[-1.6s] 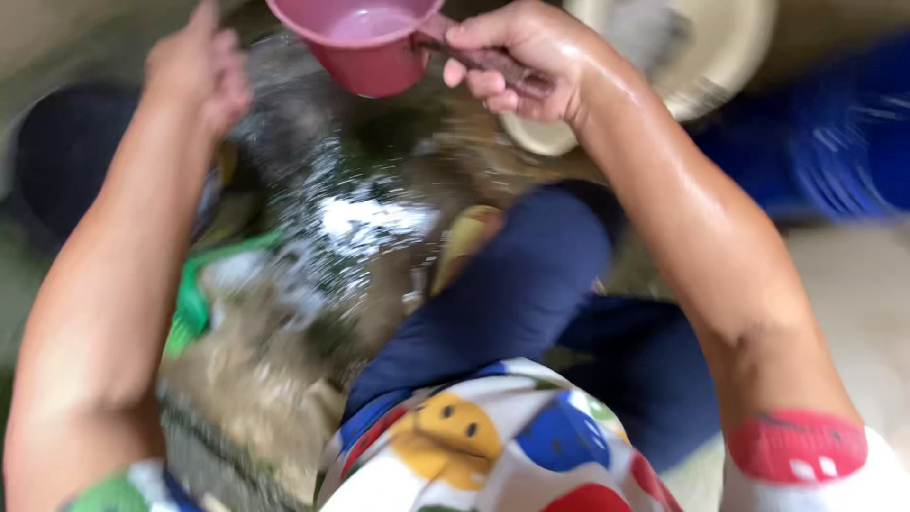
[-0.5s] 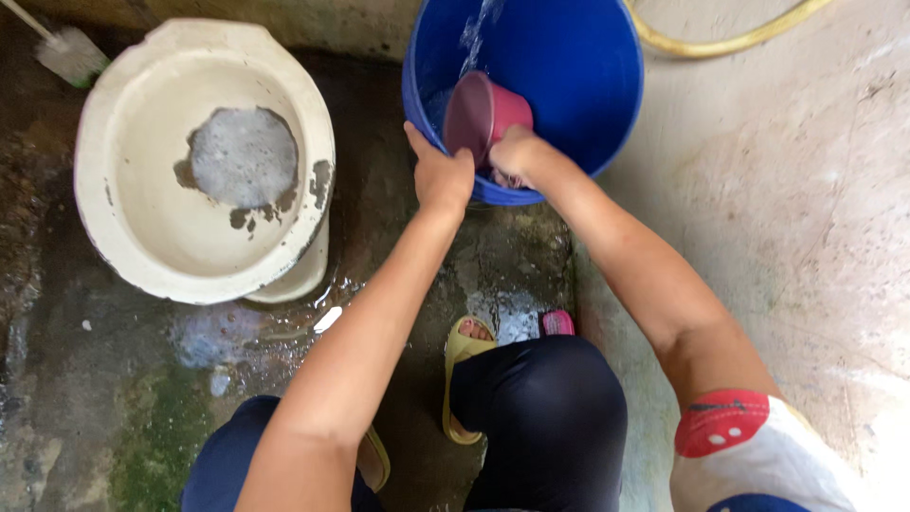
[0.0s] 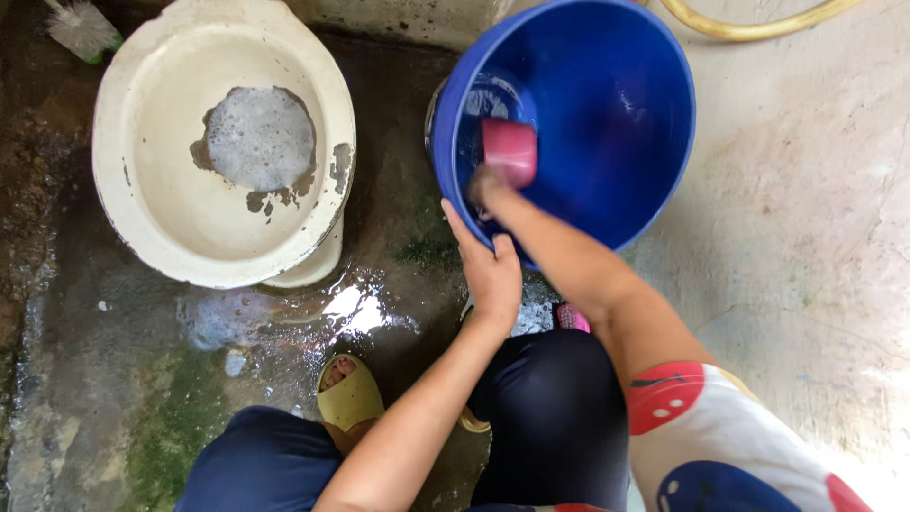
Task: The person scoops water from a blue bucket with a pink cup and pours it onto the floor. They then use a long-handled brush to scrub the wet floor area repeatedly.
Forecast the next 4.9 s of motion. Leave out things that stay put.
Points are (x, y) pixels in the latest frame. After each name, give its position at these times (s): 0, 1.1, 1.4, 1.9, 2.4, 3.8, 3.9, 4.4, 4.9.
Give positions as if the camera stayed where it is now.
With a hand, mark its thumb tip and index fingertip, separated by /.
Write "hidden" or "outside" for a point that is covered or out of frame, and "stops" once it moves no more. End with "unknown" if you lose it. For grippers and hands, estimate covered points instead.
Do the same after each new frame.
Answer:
pink plastic dipper cup: (509, 152) (199, 444) outside outside outside outside outside outside outside
blue plastic bucket: (566, 131) (396, 276) stops
left hand: (499, 237)/(437, 201) (63, 392)/(96, 388) (11, 509)/(45, 505) outside outside outside outside outside outside
right hand: (481, 195)/(483, 197) (204, 250)/(230, 260) outside outside outside outside outside outside outside

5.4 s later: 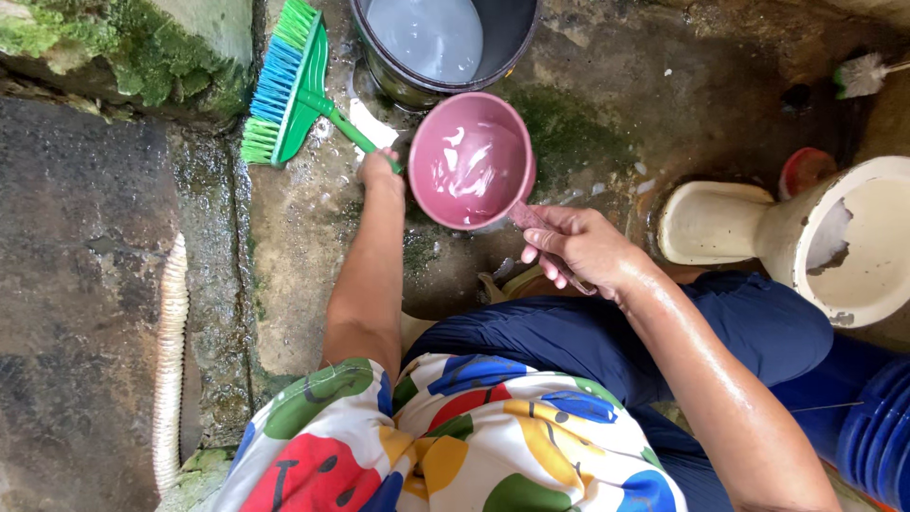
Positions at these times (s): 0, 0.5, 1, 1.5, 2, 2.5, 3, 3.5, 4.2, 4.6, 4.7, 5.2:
pink plastic dipper cup: (472, 161) (430, 137) (486, 75) (497, 89) (516, 93) (400, 3) outside outside outside outside outside (858, 426)
blue plastic bucket: (856, 410) (856, 410) (856, 410) (856, 410) (856, 410) (856, 410) (856, 410) (856, 410) (856, 410) (856, 410) (856, 410) outside
green scrub broom with green and blue bristles: (289, 85) (274, 88) (260, 111) (265, 121) (273, 144) (324, 134) (333, 31) (354, 32) hidden hidden hidden hidden
left hand: (384, 147)/(386, 144) (376, 139)/(392, 130) (369, 151)/(364, 149) (344, 186)/(326, 180) (297, 241)/(284, 234) (291, 179)/(293, 174) outside (324, 10)/(319, 8) (708, 45)/(710, 22) outside outside (891, 444)/(858, 420)
right hand: (532, 233)/(516, 214) (511, 226)/(492, 201) (567, 185)/(545, 152) (577, 206)/(551, 176) (578, 190)/(558, 171) (456, 113)/(424, 81) outside (583, 76)/outside outside outside outside (838, 405)/(833, 410)

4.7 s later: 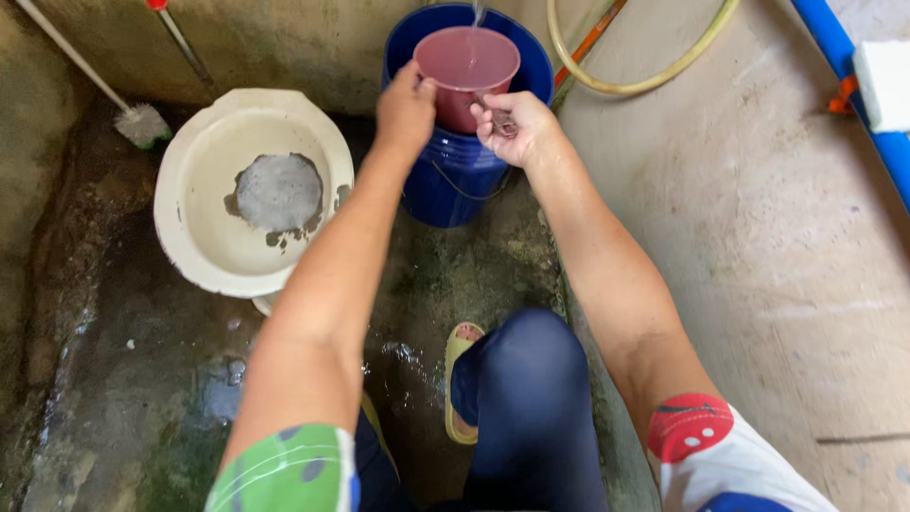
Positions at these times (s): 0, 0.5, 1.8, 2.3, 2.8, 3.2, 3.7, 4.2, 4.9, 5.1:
pink plastic dipper cup: (466, 71) (480, 116) (460, 161) (506, 75) (409, 150) (404, 221) (418, 195) (402, 187) (437, 192) (443, 197)
blue plastic bucket: (464, 121) (470, 91) (507, 143) (490, 182) stops
left hand: (431, 79)/(415, 61) (468, 134)/(453, 156) (425, 160)/(405, 129) (440, 117)/(436, 130) (451, 169)/(456, 177) (413, 190)/(419, 202) (421, 202)/(430, 210) (422, 210)/(433, 215) (446, 226)/(450, 228) (451, 227)/(455, 227)
right hand: (489, 96)/(482, 96) (460, 138)/(469, 136) (463, 186)/(466, 193) (491, 97)/(497, 105) (409, 210)/(413, 218) (471, 249)/(466, 241) (500, 274)/(503, 272) (515, 269)/(515, 274) (508, 204)/(504, 207) (463, 224)/(454, 230)

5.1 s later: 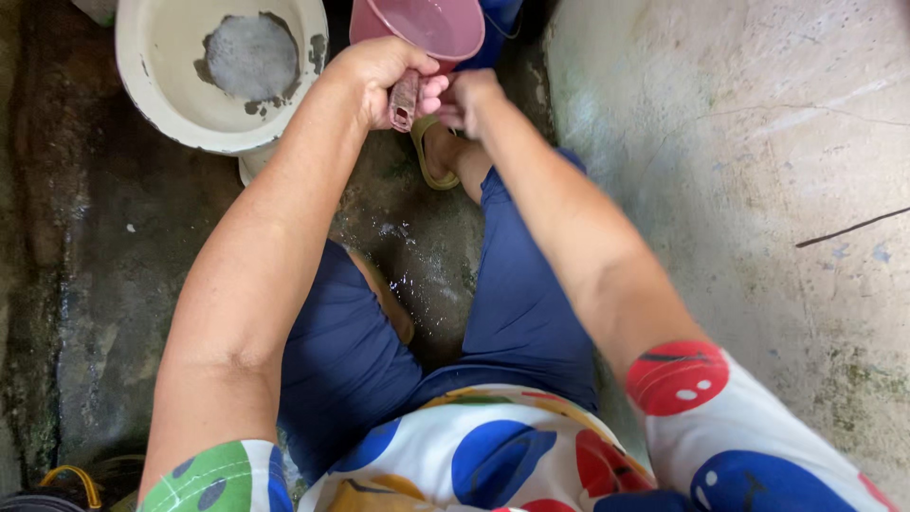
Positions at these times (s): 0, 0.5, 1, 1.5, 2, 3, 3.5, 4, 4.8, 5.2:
pink plastic dipper cup: (418, 26) outside (413, 3) outside outside (421, 4) (376, 41) (415, 8) (493, 24) (569, 39)
left hand: (429, 62)/(434, 64) (434, 45)/(438, 53) (422, 65)/(426, 67) (418, 63)/(415, 64) (390, 54)/(386, 62) (438, 71)/(433, 86) (432, 64)/(428, 69) (438, 92)/(430, 110) (478, 98)/(477, 116) (546, 39)/(536, 50)
right hand: (447, 79)/(438, 86) (354, 165)/(363, 167) (356, 197)/(370, 202) (454, 64)/(455, 75) (436, 16)/(441, 20) (469, 46)/(455, 48) (408, 44)/(417, 60) outside/(459, 14) (550, 90)/(543, 91) (613, 144)/(606, 146)

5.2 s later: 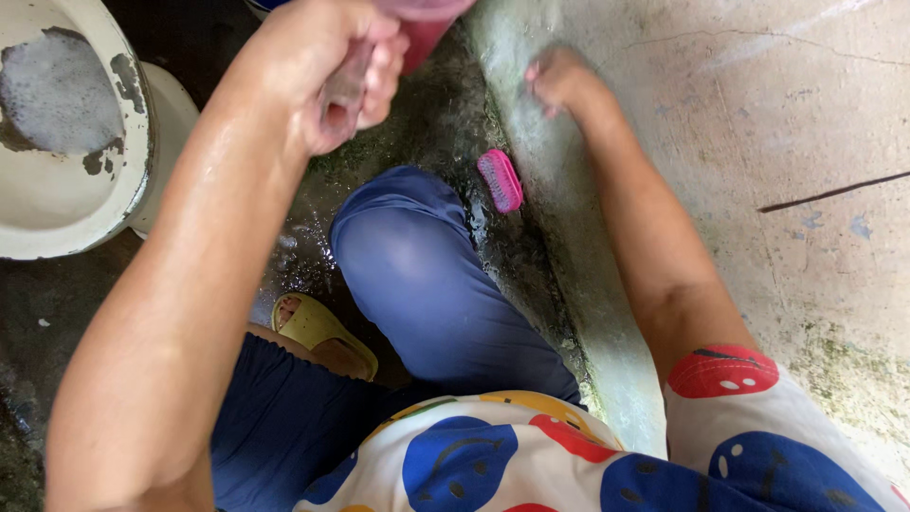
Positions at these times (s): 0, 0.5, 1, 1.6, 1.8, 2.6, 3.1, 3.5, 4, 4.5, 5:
pink plastic dipper cup: (424, 23) (440, 46) outside outside outside outside (52, 212) outside outside outside outside
blue plastic bucket: (263, 6) (263, 6) (263, 6) outside outside outside outside stops
left hand: (393, 29)/(382, 54) (418, 146)/(411, 141) outside outside (290, 49)/(280, 41) outside outside unknown
right hand: (541, 79)/(534, 80) (465, 109)/(462, 119) outside outside (359, 26)/outside outside outside/(171, 44) outside outside outside outside

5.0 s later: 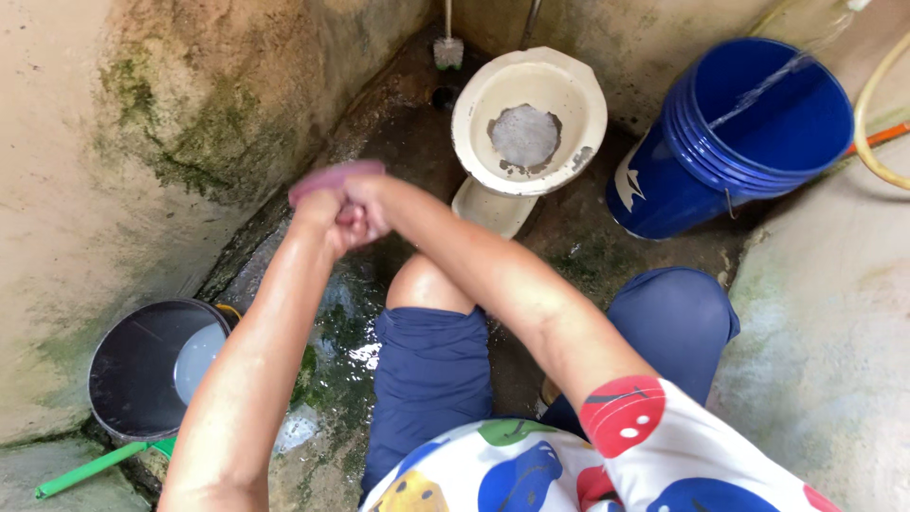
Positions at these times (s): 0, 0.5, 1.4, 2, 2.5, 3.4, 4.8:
pink plastic dipper cup: (337, 182) (672, 62) (683, 169) (687, 160) (769, 110) outside hidden
blue plastic bucket: (737, 135) (737, 135) (743, 140) (755, 128) (732, 116) stops
left hand: (351, 190)/(360, 192) (621, 145)/(615, 152) (674, 188)/(628, 173) (686, 181)/(641, 153) (637, 139)/(627, 157) outside (460, 101)/(448, 113)
right hand: (330, 201)/(341, 203) (675, 93)/(670, 111) (687, 200)/(693, 198) (702, 178)/(692, 182) (817, 144)/(792, 153) outside unknown

